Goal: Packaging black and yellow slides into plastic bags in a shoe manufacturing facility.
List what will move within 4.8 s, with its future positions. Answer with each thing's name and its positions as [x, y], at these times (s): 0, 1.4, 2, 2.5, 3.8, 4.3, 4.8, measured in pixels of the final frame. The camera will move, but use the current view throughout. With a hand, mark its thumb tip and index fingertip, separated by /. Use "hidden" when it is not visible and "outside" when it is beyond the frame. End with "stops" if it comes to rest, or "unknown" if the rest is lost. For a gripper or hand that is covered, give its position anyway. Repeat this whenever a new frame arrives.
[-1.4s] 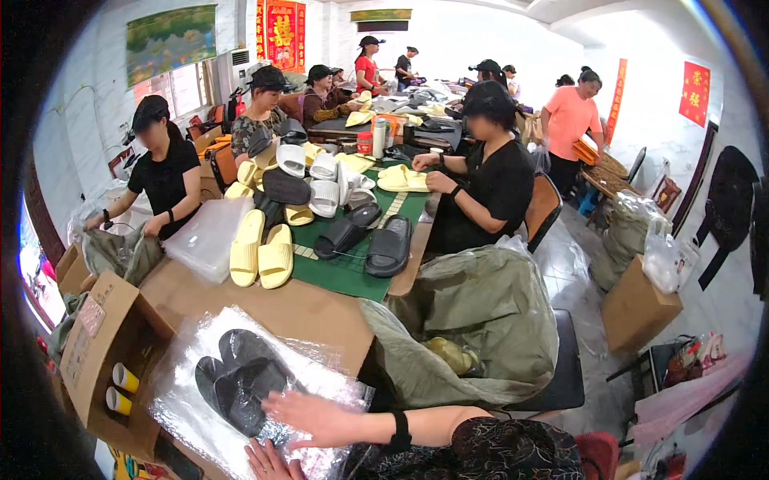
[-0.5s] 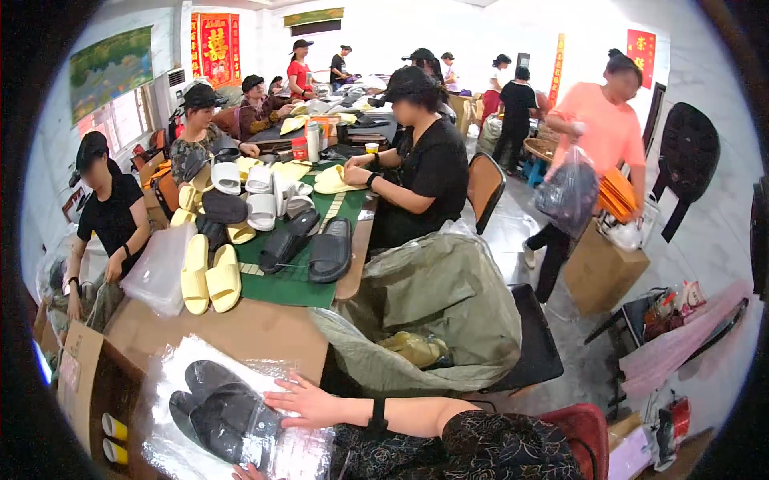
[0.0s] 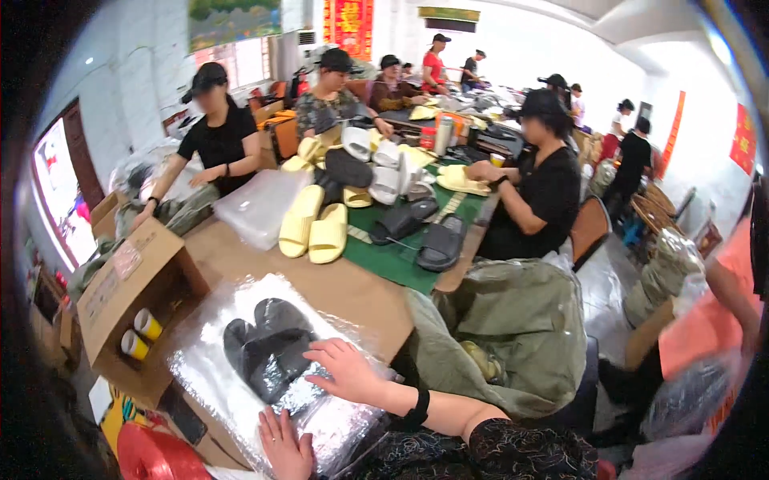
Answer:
pair of black slides in a clear bag: [274, 352] [269, 359] [278, 345] [277, 350] [517, 319] hidden hidden
left hand: [305, 435]/[283, 417] [312, 438]/[268, 420] [316, 418]/[272, 399] [315, 426]/[275, 407] [309, 435]/[268, 412] stops
right hand: [309, 380]/[308, 355] [263, 368]/[280, 357] [278, 341]/[295, 329] [273, 349]/[284, 345] [525, 319]/[526, 328] [484, 294]/[486, 291] [424, 229]/[437, 208]

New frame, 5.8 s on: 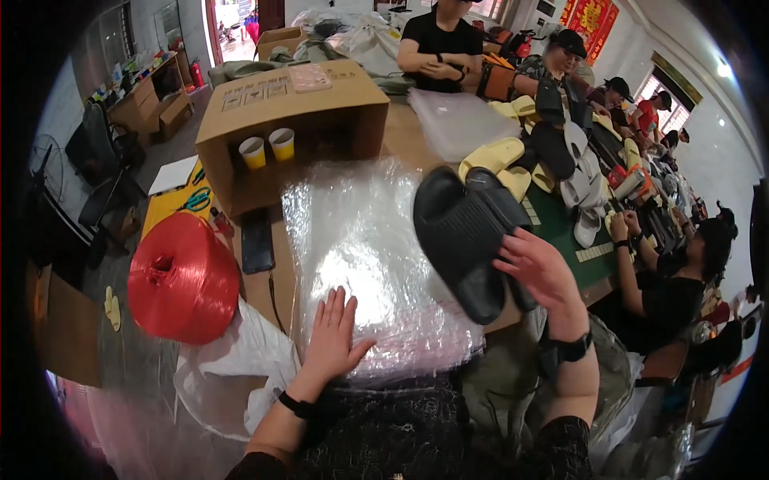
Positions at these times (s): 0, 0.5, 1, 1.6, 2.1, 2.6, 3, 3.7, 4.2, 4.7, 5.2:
pair of black slides: [472, 242] [383, 265] [379, 257] [396, 266] [396, 266] [396, 266] [396, 266] [393, 266] [411, 272] [468, 318] [506, 334]
left hand: [372, 341]/[350, 299] [367, 340]/[346, 303] [367, 341]/[345, 307] [364, 345]/[347, 301] [361, 345]/[344, 300] [364, 344]/[346, 300] [366, 343]/[349, 298] [364, 345]/[347, 298] [365, 346]/[350, 301] [376, 353]/[359, 315] [384, 329]/[386, 305]
right hand: [517, 240]/[507, 229] [377, 275]/[394, 240] [375, 258]/[389, 256] [480, 215]/[481, 215] [516, 280]/[527, 275] [496, 250]/[501, 245] [394, 276]/[418, 259] [378, 261]/[405, 253] [412, 267]/[423, 271] [477, 324]/[486, 330] [516, 347]/[521, 333]

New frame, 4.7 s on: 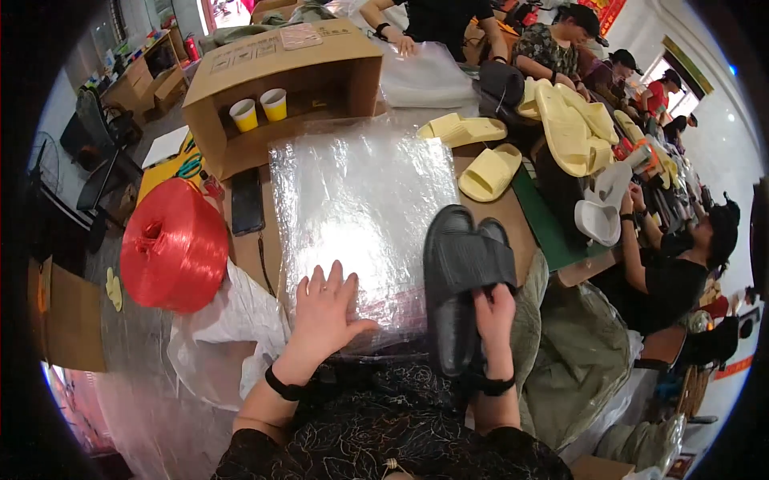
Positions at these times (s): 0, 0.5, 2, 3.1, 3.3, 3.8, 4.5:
pair of black slides: [467, 282] [506, 301] [516, 334] [490, 342] [502, 342] [505, 340] [514, 348]
clear plastic bag: [364, 234] [364, 234] [381, 247] [369, 249] [373, 250] [373, 254] [376, 260]
left hand: [369, 316]/[352, 276] [378, 291]/[380, 265] [379, 264]/[372, 260] [378, 293]/[373, 279] [373, 282]/[369, 279] [376, 324]/[374, 290] [369, 301]/[379, 287]
right hand: [476, 288]/[486, 295] [517, 315]/[522, 300] [521, 339]/[528, 333] [493, 348]/[506, 352] [508, 344]/[518, 347] [512, 343]/[521, 341] [520, 355]/[528, 346]

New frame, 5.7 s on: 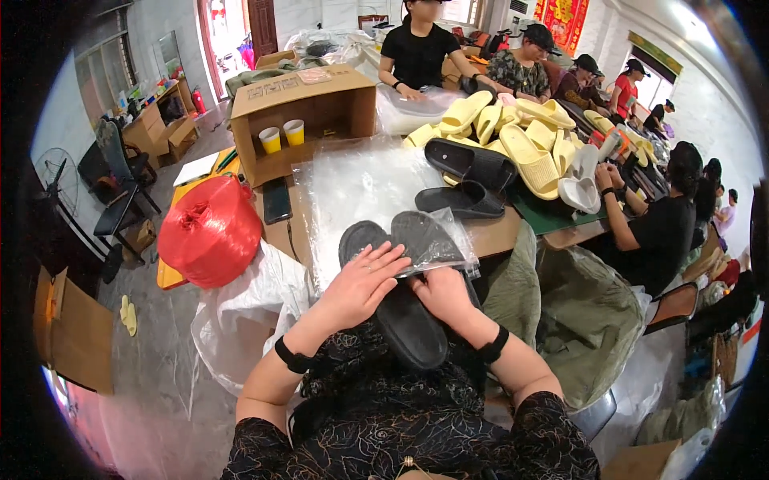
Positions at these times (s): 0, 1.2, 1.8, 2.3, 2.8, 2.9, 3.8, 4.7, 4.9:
pair of black slides: [406, 278] [386, 257] [397, 211] [385, 217] [382, 216] [382, 216] [380, 211] [597, 311] [545, 340]
clear plastic bag: [382, 218] [384, 221] [401, 213] [380, 223] [381, 222] [381, 221] [377, 218] [601, 302] [546, 334]
left hand: [392, 283]/[408, 259] [408, 267]/[419, 241] [342, 302]/[359, 269] [316, 307]/[317, 279] [362, 251]/[354, 229] [362, 254]/[358, 233] [354, 251]/[337, 224] [392, 248]/[367, 218] [369, 257]/[341, 228]
right hand: [409, 287]/[423, 287] [382, 271]/[385, 251] [398, 206]/[411, 206] [423, 334]/[419, 328] [367, 222]/[393, 219] [368, 218]/[389, 213] [372, 199]/[381, 207] [620, 312]/[611, 313] [556, 307]/[560, 313]

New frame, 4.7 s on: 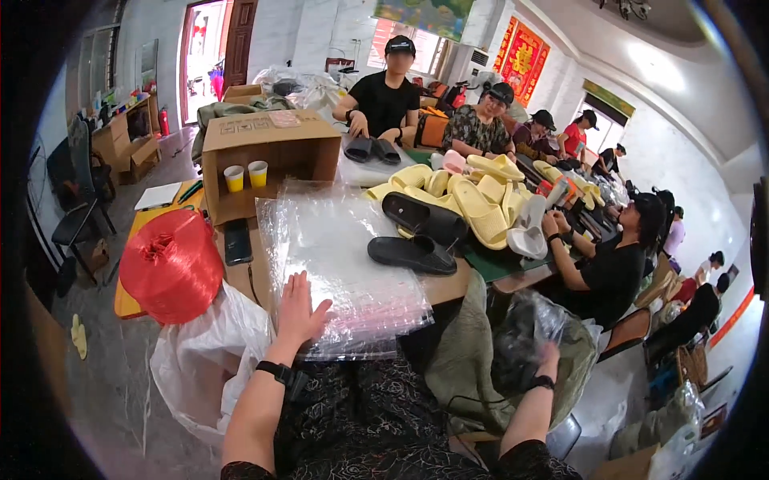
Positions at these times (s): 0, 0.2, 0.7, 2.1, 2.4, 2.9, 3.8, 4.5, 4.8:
pair of black slides: [526, 342] [480, 374] hidden hidden hidden [487, 372] stops
clear plastic bag: [529, 334] [481, 370] hidden hidden hidden [486, 369] stops
black slide: [412, 254] [412, 254] [378, 261] [354, 251] [360, 259] [362, 257] [387, 228] [307, 274] [305, 271]
black slide with white sticker: [424, 218] [424, 218] [424, 218] [312, 214] [328, 225] [315, 229] [364, 219] [369, 278] [369, 278]
left hand: [328, 303]/[302, 274] [307, 313]/[278, 284] [313, 320]/[283, 290] [307, 318]/[281, 287] [310, 320]/[283, 291] [312, 316]/[286, 287] [309, 319]/[283, 288] stops
right hand: [548, 339]/[540, 341] [485, 344]/[489, 349] [394, 263]/[412, 246] [376, 215]/[366, 204] [366, 229]/[359, 221] [326, 248]/[351, 246] [372, 201]/[379, 212] [302, 302]/[299, 291] [326, 309]/[332, 311]

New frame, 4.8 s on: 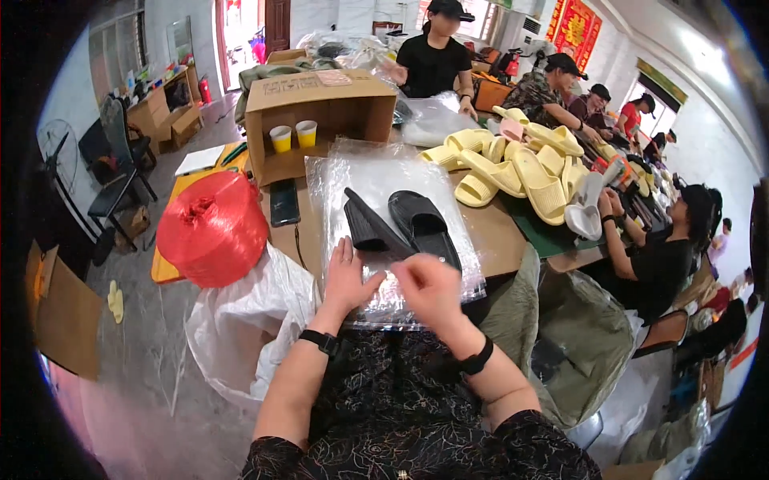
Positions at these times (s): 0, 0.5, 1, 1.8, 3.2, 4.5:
black slide: [375, 228] [379, 247] [360, 245] [401, 211] [389, 238] [487, 293]
black slide with white sticker: [424, 230] [424, 230] [424, 230] [424, 230] [448, 234] [518, 289]
left hand: [380, 275]/[353, 249] [371, 277]/[354, 251] [362, 262]/[355, 249] [376, 278]/[356, 249] [379, 283]/[357, 248] [403, 278]/[401, 257]
right hand: [394, 270]/[399, 272] [389, 274]/[413, 263] [358, 295]/[387, 256] [383, 246]/[399, 208] [400, 226]/[414, 225] [500, 292]/[505, 311]

